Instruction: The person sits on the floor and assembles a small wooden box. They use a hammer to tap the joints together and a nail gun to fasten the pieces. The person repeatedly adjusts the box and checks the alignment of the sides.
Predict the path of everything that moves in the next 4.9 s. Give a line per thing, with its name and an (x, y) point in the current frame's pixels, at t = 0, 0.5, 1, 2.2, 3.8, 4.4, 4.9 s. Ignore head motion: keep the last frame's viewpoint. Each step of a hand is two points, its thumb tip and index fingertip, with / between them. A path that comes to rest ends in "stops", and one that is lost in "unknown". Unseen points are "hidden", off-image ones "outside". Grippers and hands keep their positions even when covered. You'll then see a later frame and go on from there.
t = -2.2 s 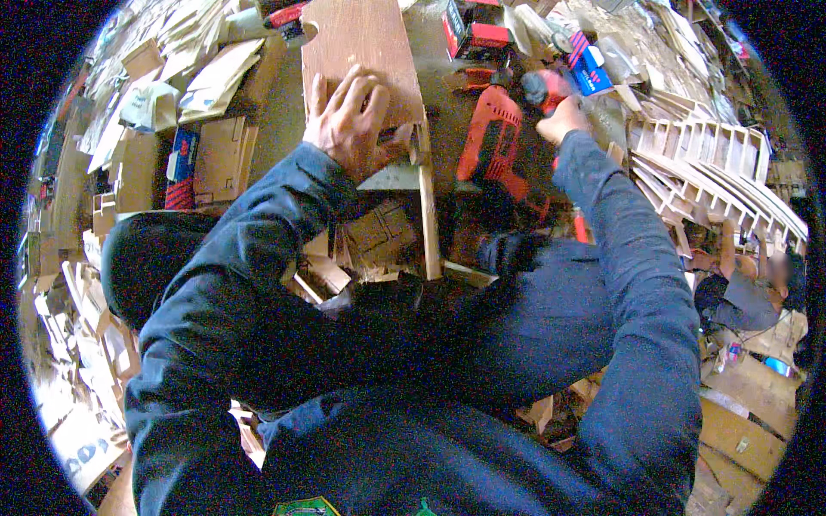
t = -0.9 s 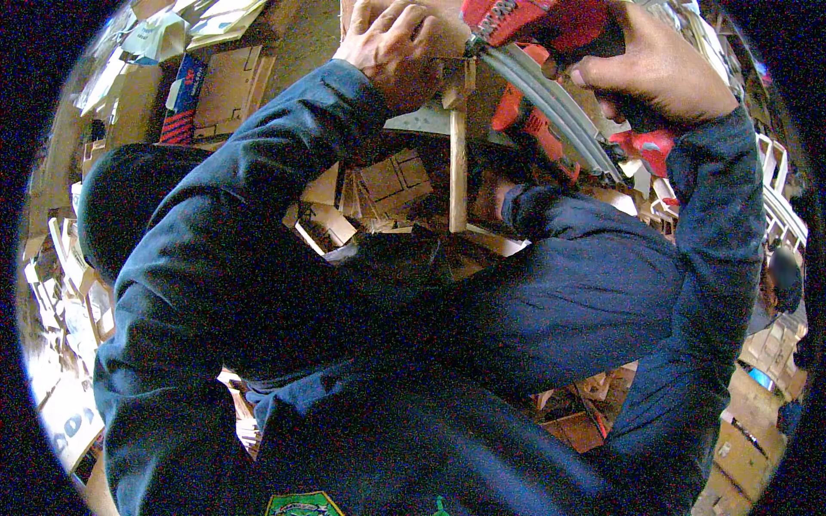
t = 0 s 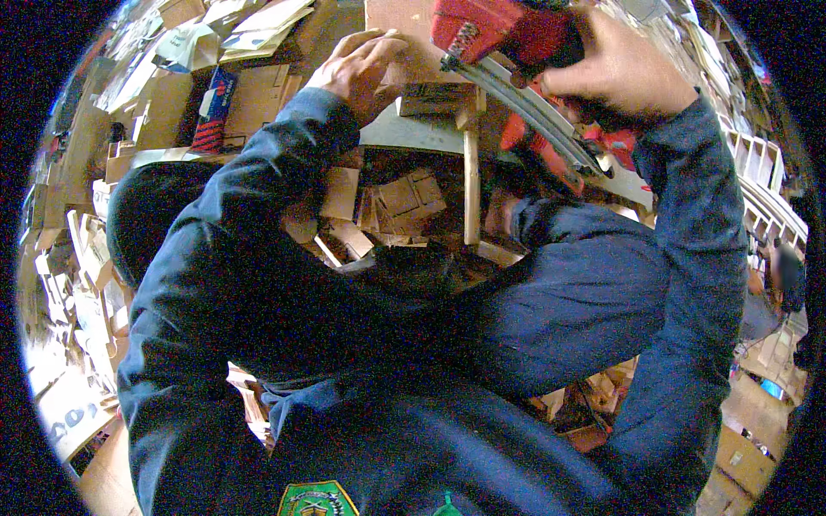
wooden box with notched reddish plywood side: (416, 32) (379, 22) (382, 27) (388, 23) outside (365, 33) (393, 21)
red pneumatic nail gun: (529, 45) (477, 40) (477, 42) (489, 41) (583, 111) (581, 111) (583, 101)
left hand: (401, 82)/(406, 47) (400, 84)/(410, 55) (409, 86)/(411, 65) (392, 92)/(412, 65) (252, 28)/(294, 1) (278, 77)/(294, 60) (351, 44)/(352, 44)
right hand: (538, 86)/(521, 43) (501, 96)/(485, 65) (488, 92)/(479, 49) (510, 88)/(492, 57) (587, 122)/(585, 95) (582, 114)/(584, 91) (543, 117)/(545, 81)

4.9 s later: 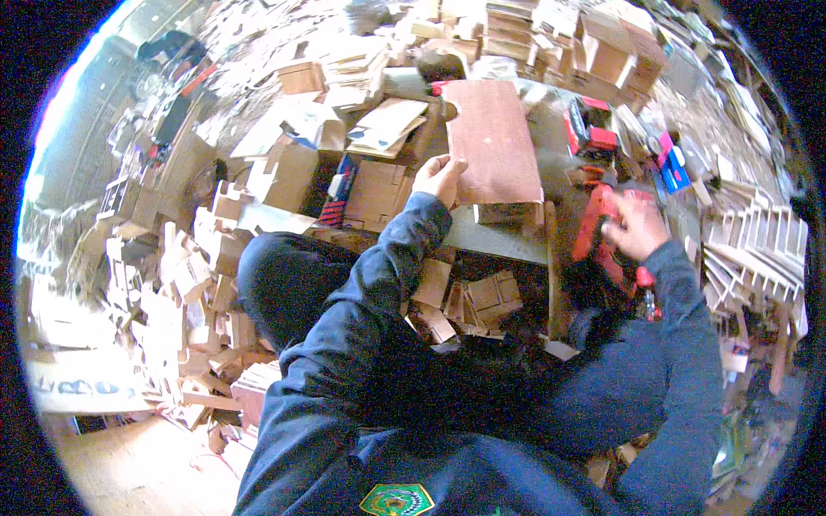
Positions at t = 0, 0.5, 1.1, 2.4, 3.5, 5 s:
wooden-handled hammer: (552, 264) (552, 264) (554, 257) (547, 254) (569, 242) (625, 241)
left hand: (458, 158)/(457, 155) (336, 178)/(320, 180) (317, 180)/(313, 175) (517, 187)/(520, 177) (530, 195)/(536, 166) (514, 186)/(529, 146)
right hand: (606, 230)/(608, 196) (557, 297)/(586, 253) (528, 302)/(537, 288) (524, 297)/(530, 288) (561, 316)/(569, 315) (574, 342)/(582, 338)

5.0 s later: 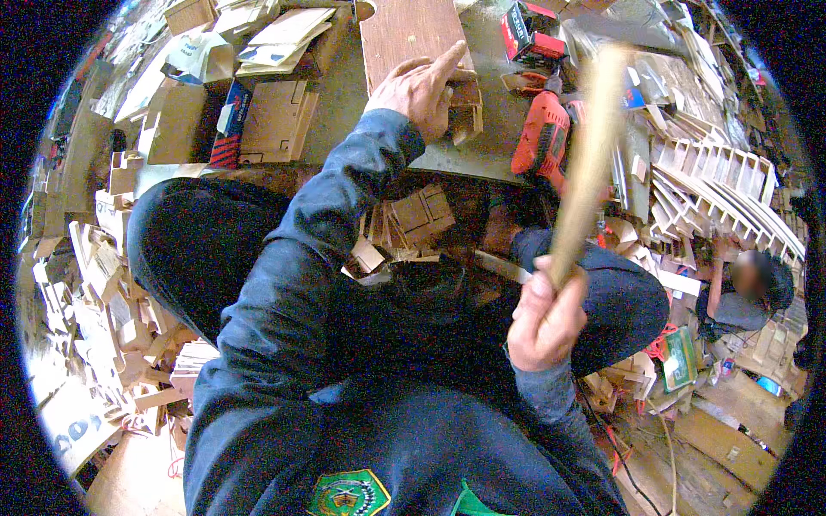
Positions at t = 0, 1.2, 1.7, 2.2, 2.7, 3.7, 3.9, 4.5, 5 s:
wooden box with notched reddish plywood side: (413, 35) (420, 47) (420, 47) (420, 47) (420, 47) (423, 47) (423, 51) (425, 51) (415, 41)
wooden-handled hammer: (591, 155) (507, 194) (505, 193) (504, 191) (503, 192) (503, 192) (504, 189) (513, 177) (496, 165)
left hand: (442, 90)/(462, 45) (211, 128)/(197, 131) (214, 131)/(204, 129) (274, 45)/(267, 41) (425, 101)/(422, 88) (414, 98)/(410, 88) (411, 101)/(410, 91) (417, 100)/(421, 93) (422, 101)/(432, 82)
right hand: (529, 270)/(536, 263) (498, 239)/(487, 240) (494, 237)/(483, 239) (491, 236)/(483, 238) (488, 236)/(487, 230) (486, 245)/(483, 241) (487, 242)/(484, 241) (495, 245)/(490, 243) (491, 268)/(504, 247)

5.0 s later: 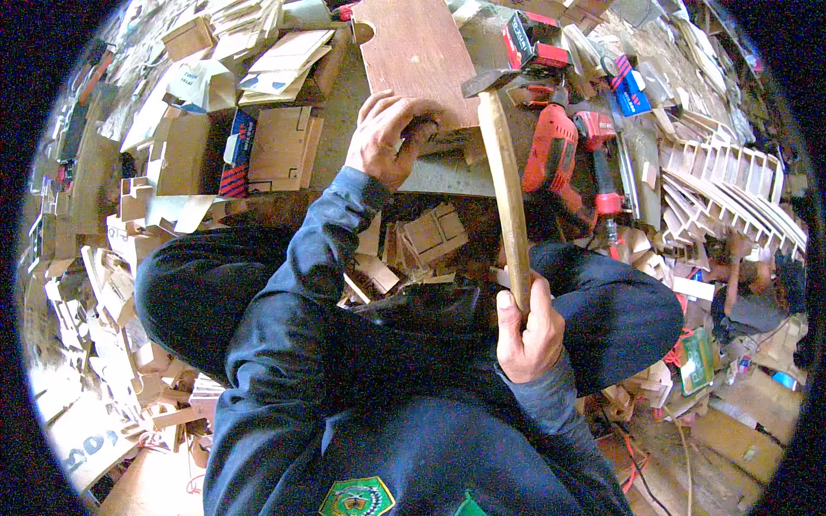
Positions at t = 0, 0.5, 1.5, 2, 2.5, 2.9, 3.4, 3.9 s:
wooden box with notched reddish plywood side: (417, 62) (416, 56) (421, 59) (424, 63) (423, 158) (448, 140) (460, 94) (469, 71)
wooden-handled hammer: (506, 187) (489, 200) (635, 241) (518, 185) hidden hidden hidden hidden
pale plywood panel: (288, 62) (288, 62) (288, 62) (288, 62) (288, 62) (288, 62) (303, 57) (281, 38)
left hand: (428, 124)/(437, 104) (428, 128)/(436, 75) (418, 119)/(423, 71) (400, 87)/(387, 73) (367, 67)/(387, 62) (495, 73)/(505, 68) (306, 63)/(271, 52) (321, 55)/(293, 45)
right hand: (505, 293)/(516, 270) (498, 291)/(512, 281) (507, 303)/(521, 287) (510, 246)/(518, 242) (534, 203)/(565, 148) (479, 182)/(498, 167) (489, 160)/(509, 153) (493, 131)/(511, 128)

